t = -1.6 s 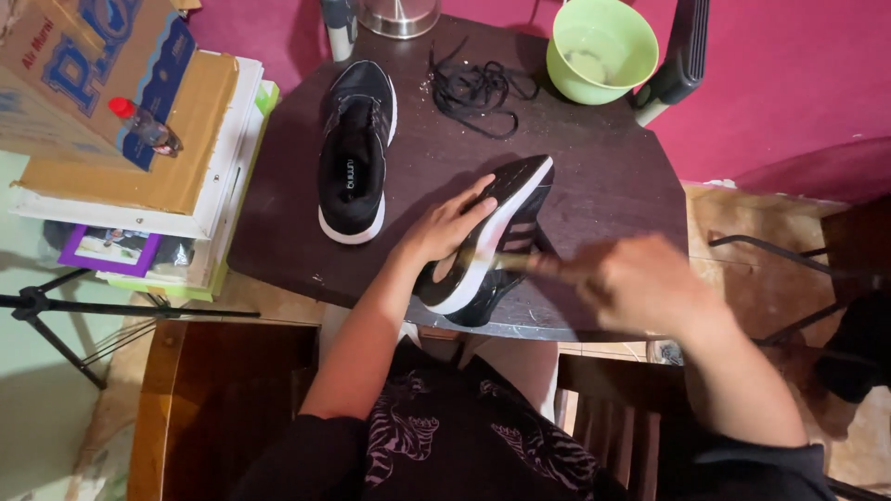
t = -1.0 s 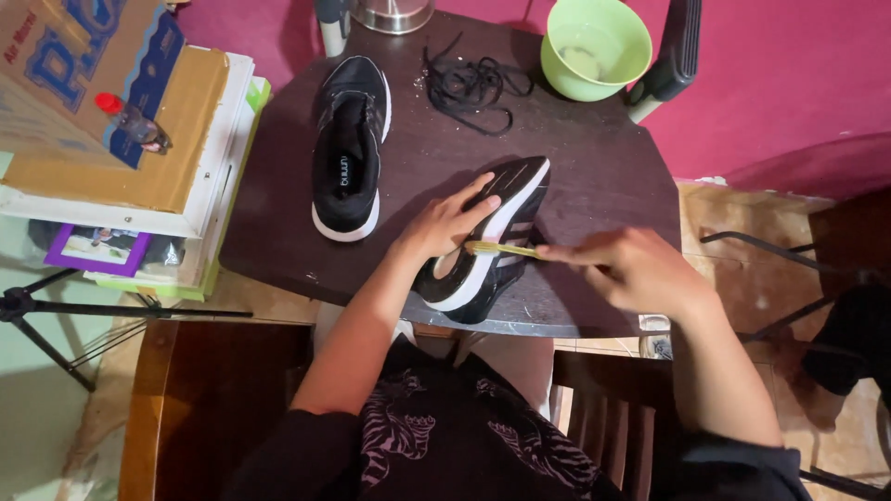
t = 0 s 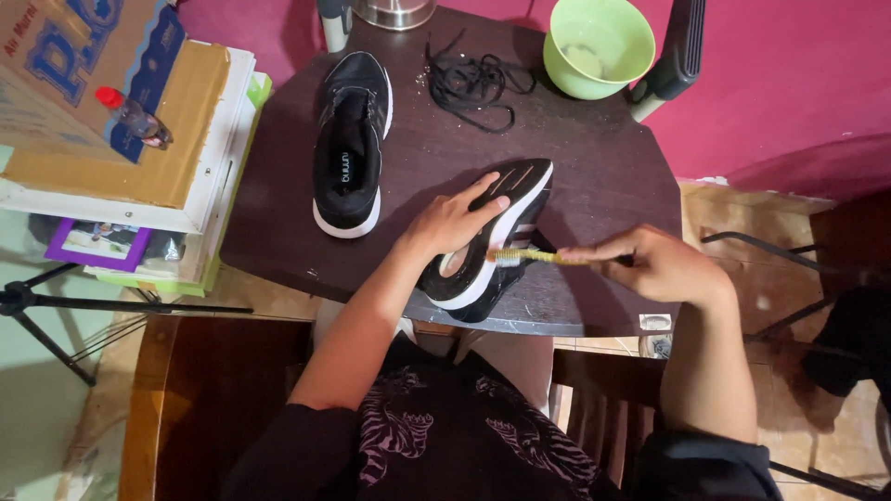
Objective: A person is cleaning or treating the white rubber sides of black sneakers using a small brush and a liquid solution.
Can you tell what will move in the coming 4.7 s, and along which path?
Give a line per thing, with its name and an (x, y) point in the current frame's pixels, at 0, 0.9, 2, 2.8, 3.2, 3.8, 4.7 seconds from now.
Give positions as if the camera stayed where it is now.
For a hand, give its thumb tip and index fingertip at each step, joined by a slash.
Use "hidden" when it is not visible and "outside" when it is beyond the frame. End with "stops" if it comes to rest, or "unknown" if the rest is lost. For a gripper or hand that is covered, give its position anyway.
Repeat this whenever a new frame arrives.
black sneaker with white sole: (490, 241) (488, 231) (479, 235) (488, 222) (494, 225) (493, 202) (489, 165)
yellow toothbrush: (537, 256) (464, 198) (581, 252) (484, 276) (547, 250) (525, 260) (519, 263)
left hand: (509, 198)/(497, 176) (490, 187)/(456, 160) (423, 318)/(431, 261) (449, 280)/(445, 212) (462, 268)/(456, 203) (454, 240)/(453, 189) (470, 203)/(485, 177)
right hand: (598, 270)/(558, 256) (461, 248)/(461, 228) (586, 298)/(565, 286) (561, 260)/(542, 239) (574, 292)/(555, 273) (557, 295)/(546, 296) (535, 308)/(528, 283)

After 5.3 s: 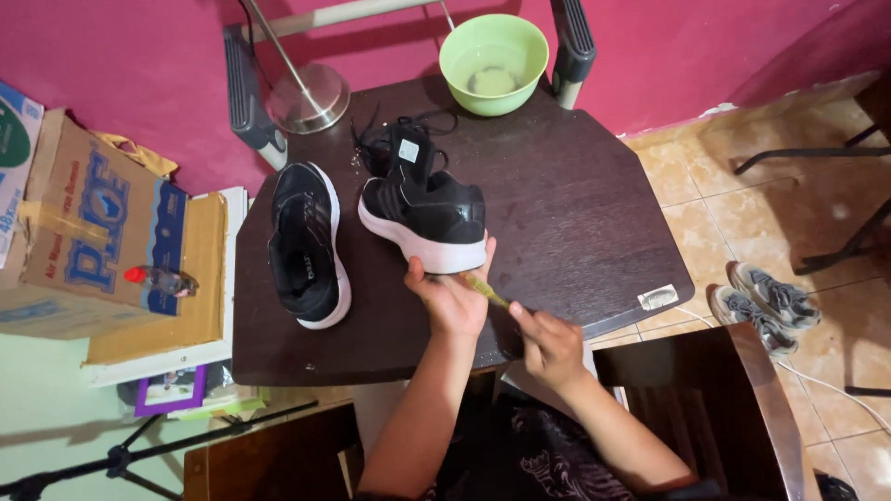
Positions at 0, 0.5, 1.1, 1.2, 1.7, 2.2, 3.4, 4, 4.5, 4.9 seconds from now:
black sneaker with white sole: (423, 216) (418, 218) (419, 241) (419, 243) (428, 245) (426, 249) (421, 248) (427, 253) (422, 248) (419, 245)
yellow toothbrush: (490, 294) (532, 247) (509, 274) (499, 269) (514, 248) (520, 244) (499, 278) (486, 277) (498, 278) (490, 289)
left hand: (410, 256)/(437, 221) (400, 260)/(429, 221) (390, 291)/(429, 249) (390, 290)/(430, 245) (403, 293)/(437, 257) (393, 298)/(425, 261) (379, 299)/(424, 260) (386, 302)/(434, 257) (378, 298)/(429, 257) (381, 290)/(431, 255)
right hand: (530, 326)/(511, 308) (555, 298)/(547, 275) (541, 312)/(523, 298) (532, 305)/(514, 296) (544, 292)/(532, 272) (541, 292)/(533, 268) (523, 325)/(512, 300) (514, 323)/(498, 298) (532, 321)/(515, 299) (529, 329)/(505, 312)

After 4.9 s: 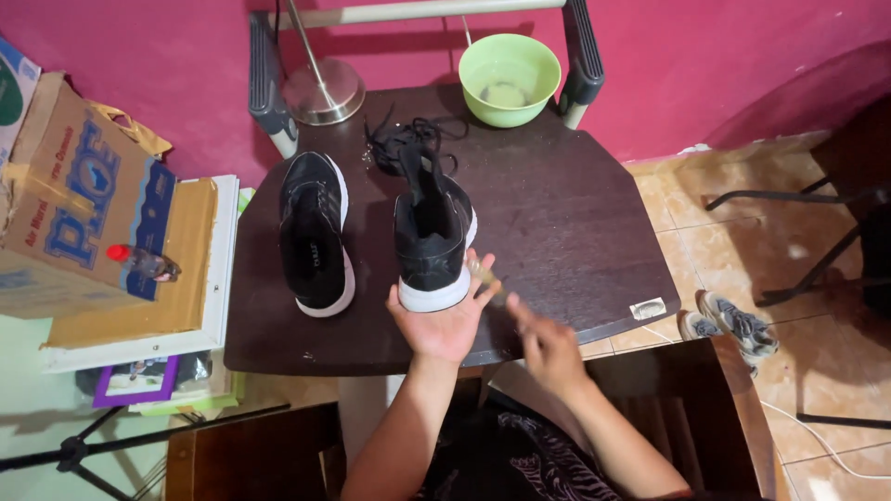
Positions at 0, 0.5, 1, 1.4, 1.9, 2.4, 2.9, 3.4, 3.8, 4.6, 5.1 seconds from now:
black sneaker with white sole: (433, 237) (437, 244) (448, 241) (444, 255) (433, 276) (435, 282) stops
yellow toothbrush: (494, 287) (492, 256) (523, 248) (612, 240) (485, 306) (450, 327) (471, 296) (477, 267) (456, 272) (487, 232) (476, 246)
left hand: (391, 277)/(444, 247) (396, 285)/(444, 249) (406, 286)/(442, 248) (420, 284)/(429, 269) (409, 320)/(392, 266) (412, 343)/(401, 279) (413, 348)/(402, 281) (413, 351)/(402, 281) (412, 350)/(404, 283) (408, 337)/(403, 277) (406, 337)/(402, 279)
right hand: (529, 328)/(508, 309) (521, 298)/(503, 283) (549, 291)/(539, 269) (629, 289)/(623, 263) (543, 321)/(523, 313) (497, 353)/(487, 361) (518, 328)/(485, 304) (521, 301)/(494, 285) (507, 298)/(478, 280) (527, 261)/(504, 256) (516, 278)/(507, 285)

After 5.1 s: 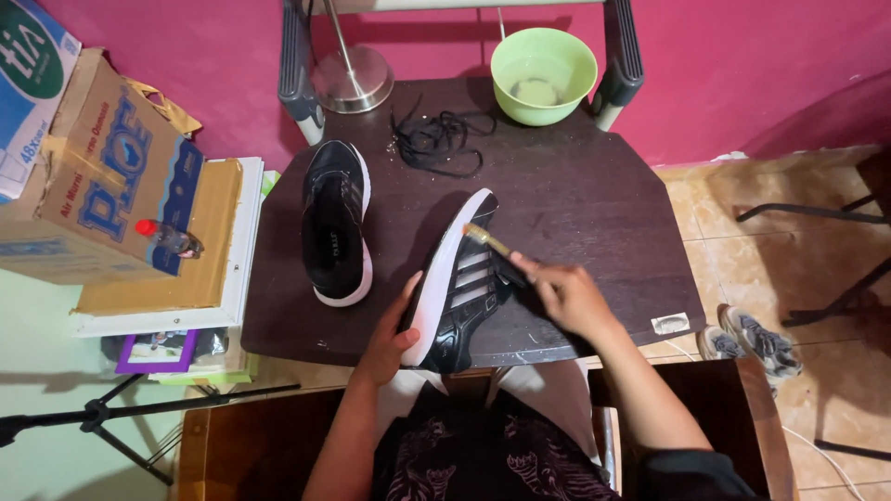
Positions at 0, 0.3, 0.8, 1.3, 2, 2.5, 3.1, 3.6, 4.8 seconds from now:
yellow toothbrush: (497, 246) (485, 261) (466, 277) (478, 274) (490, 254) (494, 237) (473, 265) (463, 276) (515, 217)
left hand: (420, 333)/(420, 274) (421, 332)/(419, 275) (420, 331)/(420, 274) (421, 332)/(419, 272) (419, 330)/(419, 272) (412, 327)/(420, 274) (401, 325)/(416, 276) (399, 329)/(419, 279) (412, 331)/(423, 276)
right hand: (536, 281)/(527, 288) (515, 291)/(503, 293) (512, 306)/(488, 290) (510, 306)/(504, 314) (533, 285)/(535, 298) (534, 261)/(521, 268) (517, 283)/(509, 287) (513, 288)/(501, 293) (546, 261)/(530, 246)

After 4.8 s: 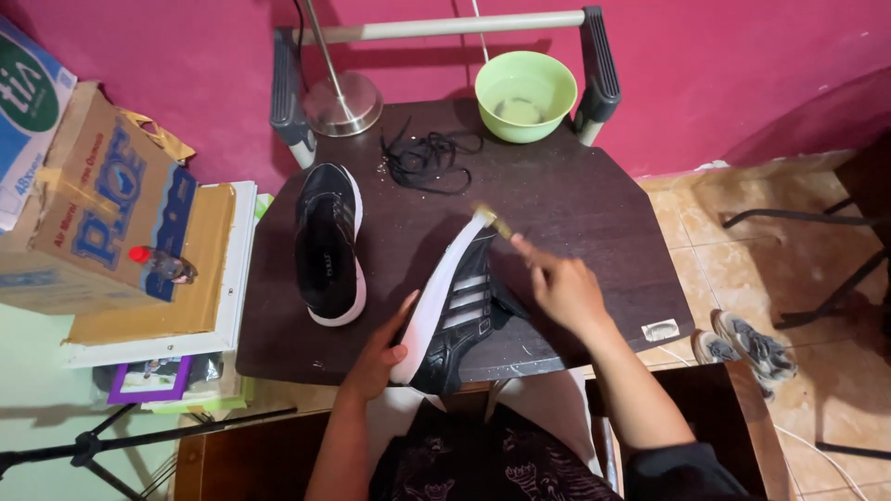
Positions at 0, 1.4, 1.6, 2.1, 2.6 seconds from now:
black sneaker with white sole: (448, 306) (436, 296) (425, 291) (464, 297) (459, 294)
yellow toothbrush: (504, 231) (500, 244) (508, 232) (558, 230) (507, 191)
left hand: (408, 347)/(416, 292) (384, 336)/(407, 288) (366, 326)/(398, 315) (402, 311)/(450, 305) (396, 308)/(412, 305)
right hand: (536, 273)/(520, 259) (530, 287)/(511, 263) (537, 274)/(518, 251) (576, 280)/(583, 234) (491, 256)/(521, 198)

